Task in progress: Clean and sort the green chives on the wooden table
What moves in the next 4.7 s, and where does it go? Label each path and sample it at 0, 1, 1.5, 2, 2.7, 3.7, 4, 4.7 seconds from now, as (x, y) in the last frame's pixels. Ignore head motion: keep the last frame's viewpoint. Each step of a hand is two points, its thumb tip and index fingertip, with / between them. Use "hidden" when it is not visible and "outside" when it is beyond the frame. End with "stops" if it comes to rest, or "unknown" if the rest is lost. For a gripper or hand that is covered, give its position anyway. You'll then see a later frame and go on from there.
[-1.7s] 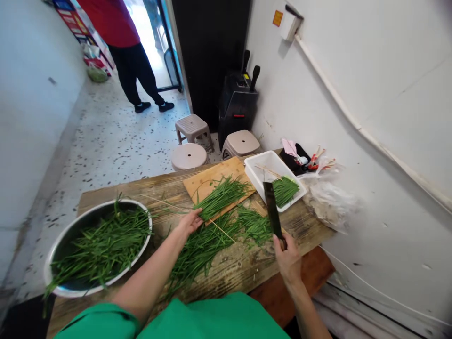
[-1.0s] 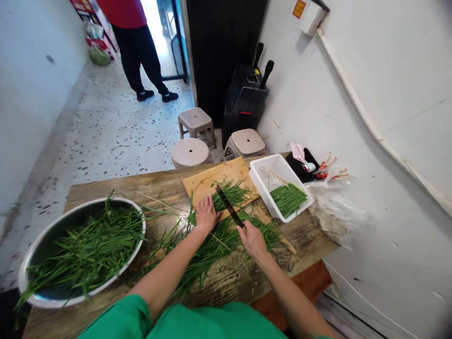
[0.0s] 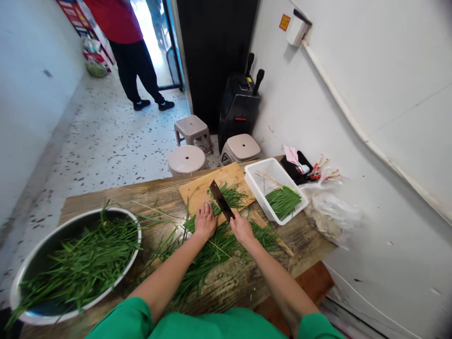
cleaver with wooden handle: (222, 202) (253, 239) stops
skewered bunch of chives: (196, 219) (156, 280) (156, 280) (229, 244) (293, 203) (237, 205) (234, 242) (152, 236)
thin bamboo skewer: (219, 249) (208, 264) (205, 269) (263, 290) (316, 223) (292, 246) (275, 261) (223, 295)
left hand: (218, 215)/(212, 203) outside outside (187, 268)/(173, 236) (273, 208)/(270, 207) (204, 253)/(203, 243) (211, 242)/(205, 229) (188, 249)/(185, 233)
right hand: (233, 219)/(234, 221) (222, 272)/(224, 269) (218, 267)/(218, 264) (275, 295)/(267, 293) (320, 232)/(311, 234) (302, 256)/(296, 263) (279, 264)/(270, 270) (239, 304)/(221, 309)

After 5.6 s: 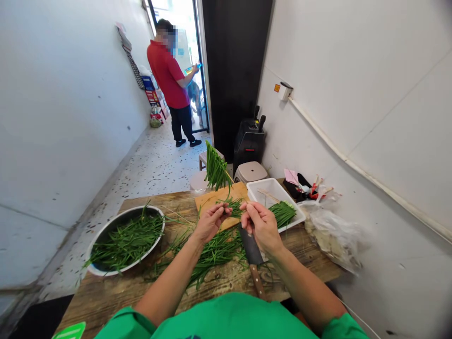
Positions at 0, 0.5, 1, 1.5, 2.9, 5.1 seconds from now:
cleaver with wooden handle: (251, 250) (251, 250) (251, 250) (251, 250) (251, 250) (276, 280)
skewered bunch of chives: (215, 169) (216, 174) (225, 177) (235, 181) (279, 210) (280, 213)
loose pile of long chives: (215, 252) (215, 252) (215, 252) (215, 252) (215, 252) (207, 249)
thin bamboo skewer: (234, 201) (235, 211) (236, 223) (239, 216) hidden hidden
right hand: (249, 205)/(241, 210) (249, 210)/(242, 214) (251, 216)/(243, 218) (241, 227)/(232, 226) unknown

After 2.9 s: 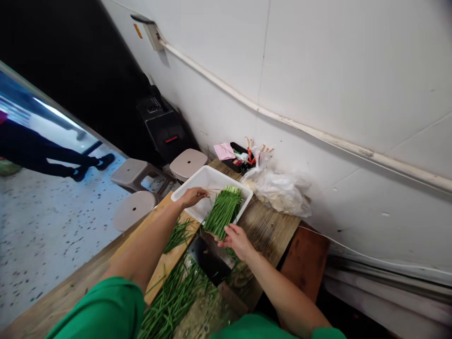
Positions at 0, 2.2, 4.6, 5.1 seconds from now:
cleaver with wooden handle: (211, 261) (249, 294) (225, 298) (232, 287)
handful of chive tips: (177, 234) (177, 234) (181, 235) (195, 232)
loose pile of long chives: (172, 299) (168, 325) outside outside
left hand: (208, 196)/(209, 197) outside/(137, 338) (172, 251)/(151, 236) (182, 250)/(185, 246)

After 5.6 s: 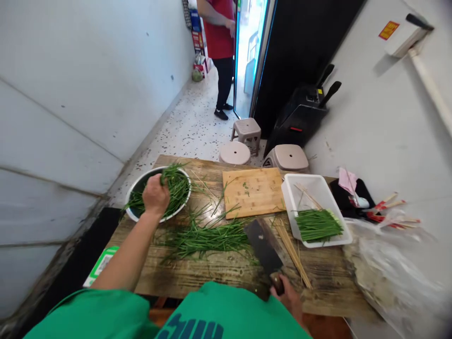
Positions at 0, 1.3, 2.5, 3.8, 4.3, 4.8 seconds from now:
loose pile of long chives: (210, 237) (213, 236) (217, 225) (200, 231) stops
left hand: (171, 182)/(168, 177) (217, 251)/(218, 227) (220, 236)/(216, 208) (201, 267)/(209, 251) (194, 282)/(196, 263) (198, 273)/(199, 256)

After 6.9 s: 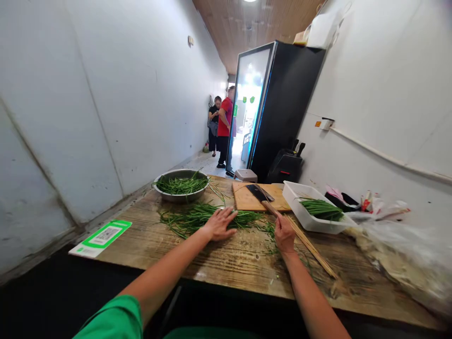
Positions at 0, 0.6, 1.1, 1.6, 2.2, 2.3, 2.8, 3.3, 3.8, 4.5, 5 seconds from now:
thin bamboo skewer: (268, 203) (262, 211) (262, 210) (255, 208) (256, 211) (255, 210) (246, 213) (245, 213) (245, 213) (251, 216) (271, 206)
left hand: (235, 232)/(237, 212) (236, 210)/(241, 208) (219, 198)/(217, 201) (233, 210)/(232, 211) (247, 218)/(247, 220) (241, 207)/(242, 207) (239, 208)/(238, 211) (238, 206)/(238, 209) (238, 208)/(238, 209) (242, 220)/(241, 222) (243, 226)/(240, 228)
right hand: (278, 220)/(275, 214) (268, 222)/(263, 213) (266, 217)/(262, 213) (261, 218)/(258, 212) (261, 218)/(256, 213) (261, 218)/(256, 213) (256, 225)/(249, 216) (256, 225)/(250, 217) (256, 226)/(249, 217) (258, 221)/(253, 218) (274, 215)/(272, 210)

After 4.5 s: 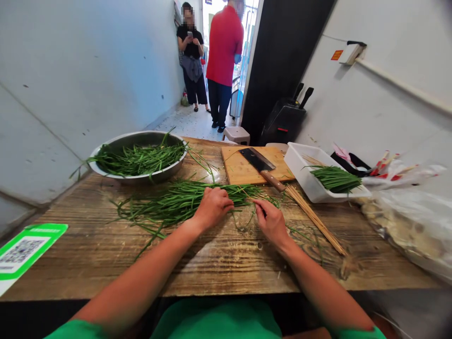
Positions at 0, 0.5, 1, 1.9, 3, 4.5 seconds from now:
thin bamboo skewer: (247, 201) (282, 194) (251, 219) (249, 217) stops
right hand: (258, 208)/(250, 202) (289, 210)/(284, 200) (258, 231)/(251, 221) (258, 230)/(249, 218) (257, 229)/(249, 217) (261, 229)/(254, 217)

